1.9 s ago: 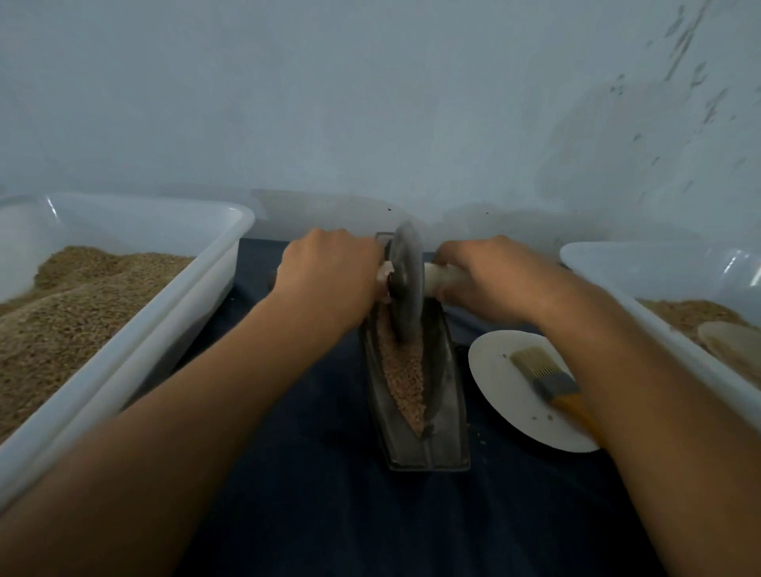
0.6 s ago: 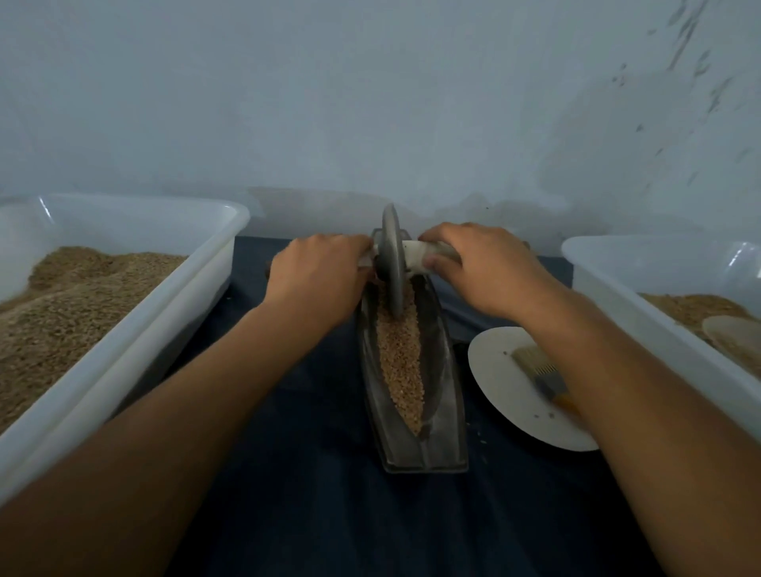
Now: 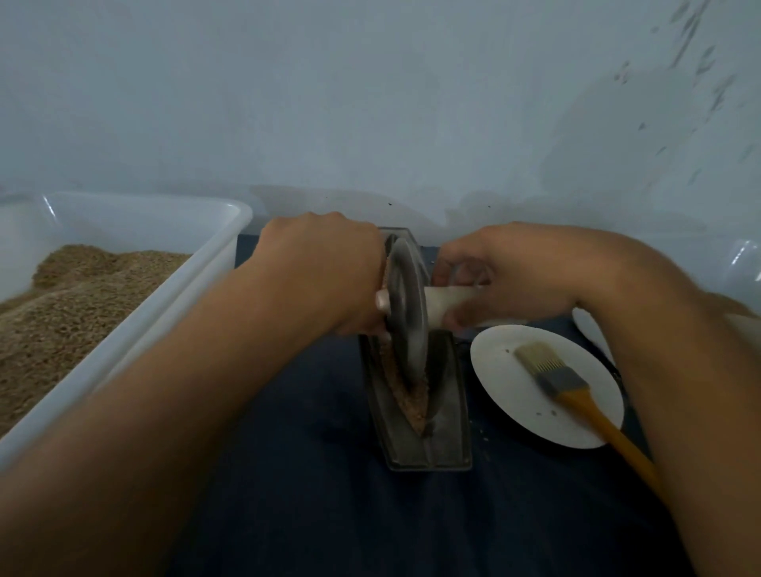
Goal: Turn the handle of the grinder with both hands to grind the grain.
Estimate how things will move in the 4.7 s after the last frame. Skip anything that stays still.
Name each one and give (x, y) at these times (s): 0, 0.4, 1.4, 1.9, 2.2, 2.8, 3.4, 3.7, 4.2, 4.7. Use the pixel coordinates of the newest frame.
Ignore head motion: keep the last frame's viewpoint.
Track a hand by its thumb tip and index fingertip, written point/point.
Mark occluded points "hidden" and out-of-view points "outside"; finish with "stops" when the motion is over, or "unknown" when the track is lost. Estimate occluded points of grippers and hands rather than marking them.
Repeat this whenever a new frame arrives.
metal grinding wheel with white handles: (408, 307) (404, 252) (408, 256) (415, 320) (417, 311) (412, 280) (410, 290) (407, 254) (418, 328) (404, 253)
left hand: (395, 315)/(372, 279) (381, 249)/(383, 234) (379, 256)/(388, 239) (393, 321)/(379, 296) (403, 327)/(384, 292) (386, 278)/(377, 267) (387, 286)/(375, 276) (380, 257)/(386, 227) (379, 345)/(366, 297) (369, 259)/(377, 233)
right hand: (442, 329)/(438, 297) (430, 263)/(429, 238) (436, 263)/(431, 248) (457, 352)/(463, 307) (448, 328)/(448, 304) (440, 291)/(447, 272) (441, 295)/(439, 281) (439, 251)/(431, 247) (473, 368)/(459, 312) (436, 266)/(431, 244)

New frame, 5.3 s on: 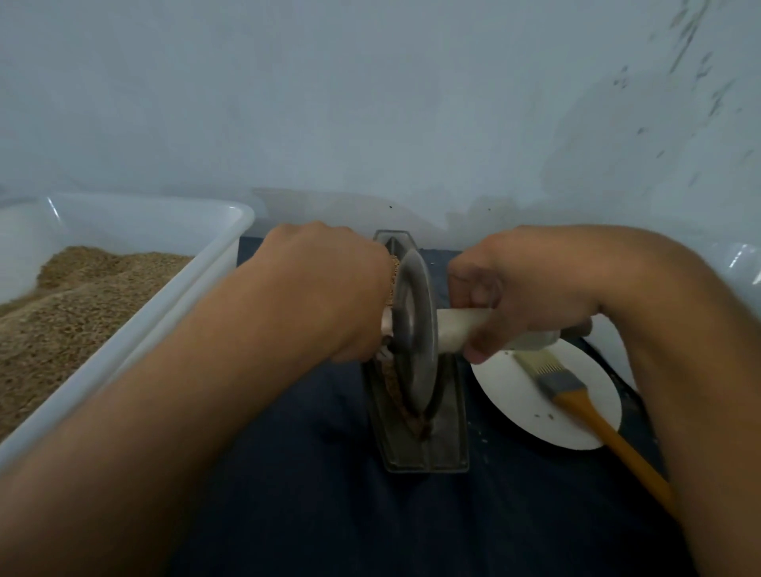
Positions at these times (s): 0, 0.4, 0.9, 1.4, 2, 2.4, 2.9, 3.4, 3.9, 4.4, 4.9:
metal grinding wheel with white handles: (415, 330) (402, 263) (414, 316) (409, 291) (412, 320) (412, 297) (409, 286) (413, 311) (398, 269) (415, 330) (405, 262)
left hand: (375, 331)/(370, 300) (361, 272)/(362, 259) (382, 315)/(369, 291) (373, 290)/(369, 280) (341, 322)/(340, 297) (349, 298)/(357, 281) (340, 282)/(357, 266) (354, 319)/(359, 296) (349, 274)/(354, 253) (359, 334)/(362, 302) (349, 265)/(361, 253)
right hand: (469, 364)/(469, 318) (434, 276)/(426, 255) (461, 337)/(444, 310) (443, 306)/(443, 292) (473, 359)/(464, 311) (460, 318)/(450, 295) (457, 315)/(452, 282) (461, 342)/(447, 315) (443, 283)/(424, 261) (481, 358)/(457, 320) (451, 264)/(433, 251)

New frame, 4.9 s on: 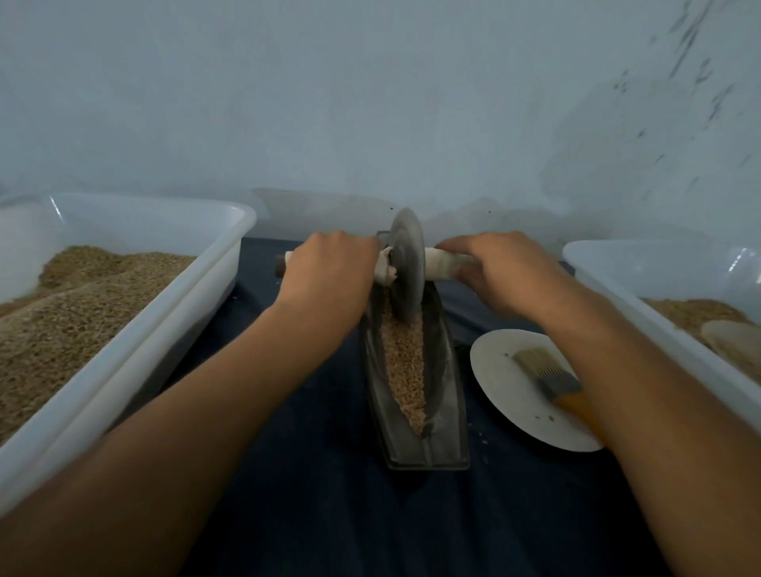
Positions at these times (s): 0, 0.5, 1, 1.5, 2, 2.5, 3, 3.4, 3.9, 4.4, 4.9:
metal grinding wheel with white handles: (407, 263) (422, 332) (397, 261) (420, 326) (409, 278) (409, 307) (405, 298) (405, 267) (418, 335) (399, 259) (422, 329)
left hand: (351, 266)/(363, 254) (380, 323)/(367, 306) (350, 272)/(363, 258) (372, 315)/(368, 304) (363, 282)/(367, 274) (372, 300)/(369, 292) (369, 297)/(369, 291) (363, 270)/(376, 259) (394, 330)/(373, 309) (361, 279)/(378, 255) (399, 318)/(388, 303)
right hand: (452, 266)/(434, 252) (487, 366)/(477, 322) (440, 264)/(435, 245) (475, 361)/(477, 319) (445, 284)/(434, 270) (455, 339)/(463, 302) (441, 312)/(442, 292) (440, 281)/(433, 262) (475, 358)/(465, 334) (440, 244)/(439, 249) (468, 352)/(476, 314)

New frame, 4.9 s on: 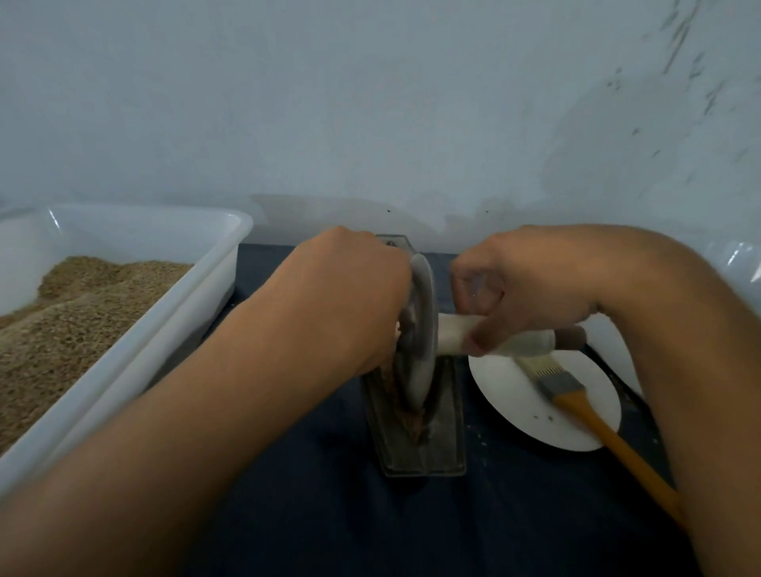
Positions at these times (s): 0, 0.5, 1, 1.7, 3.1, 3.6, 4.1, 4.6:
metal grinding wheel with white handles: (417, 332) (405, 268) (409, 324) (396, 263) (403, 295) (400, 308) (405, 274) (397, 326)
left hand: (394, 321)/(383, 307) (364, 276)/(379, 255) (387, 314)/(378, 300) (365, 276)/(376, 258) (365, 289)/(369, 282) (368, 302)/(358, 300) (365, 277)/(379, 262) (374, 333)/(356, 302)
right hand: (464, 354)/(471, 315) (437, 259)/(436, 260) (450, 351)/(460, 312) (425, 260)/(425, 250) (437, 313)/(447, 287) (433, 315)/(447, 301) (434, 271)/(447, 276) (436, 343)/(452, 308)

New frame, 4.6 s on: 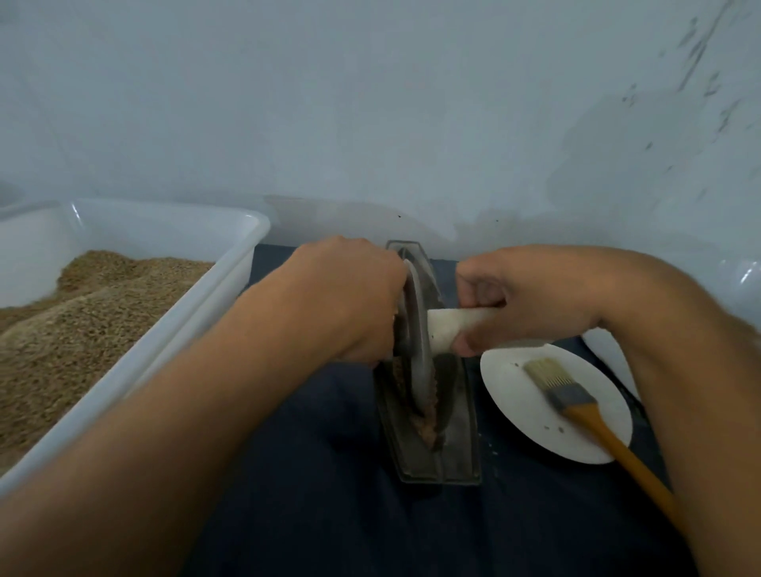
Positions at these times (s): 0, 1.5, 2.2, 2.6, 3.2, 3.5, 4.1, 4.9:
metal grinding wheel with white handles: (415, 332) (412, 276) (433, 330) (415, 273) (427, 332) (422, 271) (444, 346) (416, 300)
left hand: (391, 338)/(377, 307) (376, 285)/(386, 264) (402, 320)/(383, 306) (375, 274)/(384, 259) (384, 323)/(379, 311) (387, 268)/(390, 252) (420, 329)/(404, 308) (378, 299)/(383, 290)
right hand: (453, 350)/(469, 317) (446, 267)/(445, 264) (472, 363)/(477, 320) (444, 274)/(445, 269) (472, 359)/(477, 322) (452, 266)/(451, 267) (496, 382)/(478, 332) (452, 306)/(469, 293)

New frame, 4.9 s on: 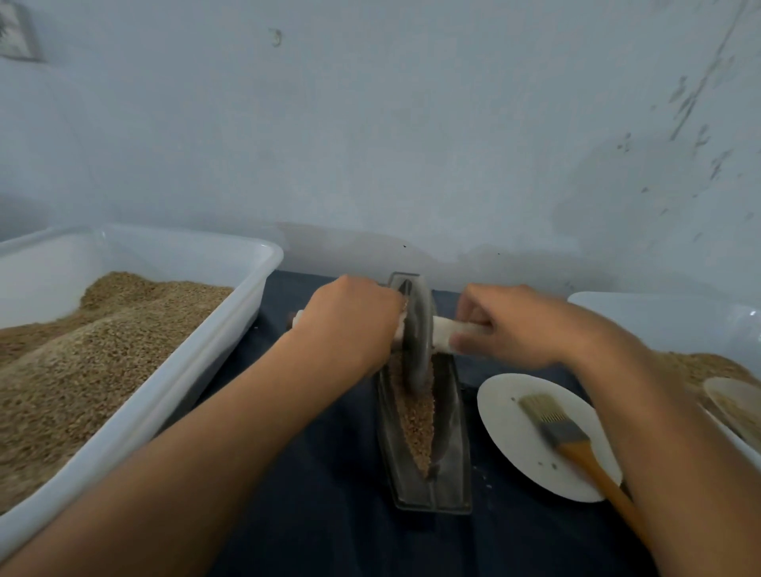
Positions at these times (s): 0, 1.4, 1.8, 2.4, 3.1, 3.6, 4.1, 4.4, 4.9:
metal grinding wheel with white handles: (417, 333) (434, 380) (417, 312) (437, 376) (420, 311) (423, 380) (412, 302) (424, 339) (426, 349)
left hand: (381, 330)/(386, 322) (405, 360)/(381, 349) (381, 318)/(389, 303) (402, 357)/(384, 343) (384, 309)/(393, 297) (392, 388)/(378, 348) (383, 308)/(394, 286) (390, 330)/(388, 327) (399, 339)/(392, 336)
right hand: (450, 340)/(468, 328) (471, 415)/(483, 358) (445, 308)/(447, 300) (478, 410)/(480, 357) (444, 315)/(443, 301) (465, 415)/(467, 365) (438, 300)/(442, 290) (454, 353)/(467, 338) (457, 363)/(466, 344)

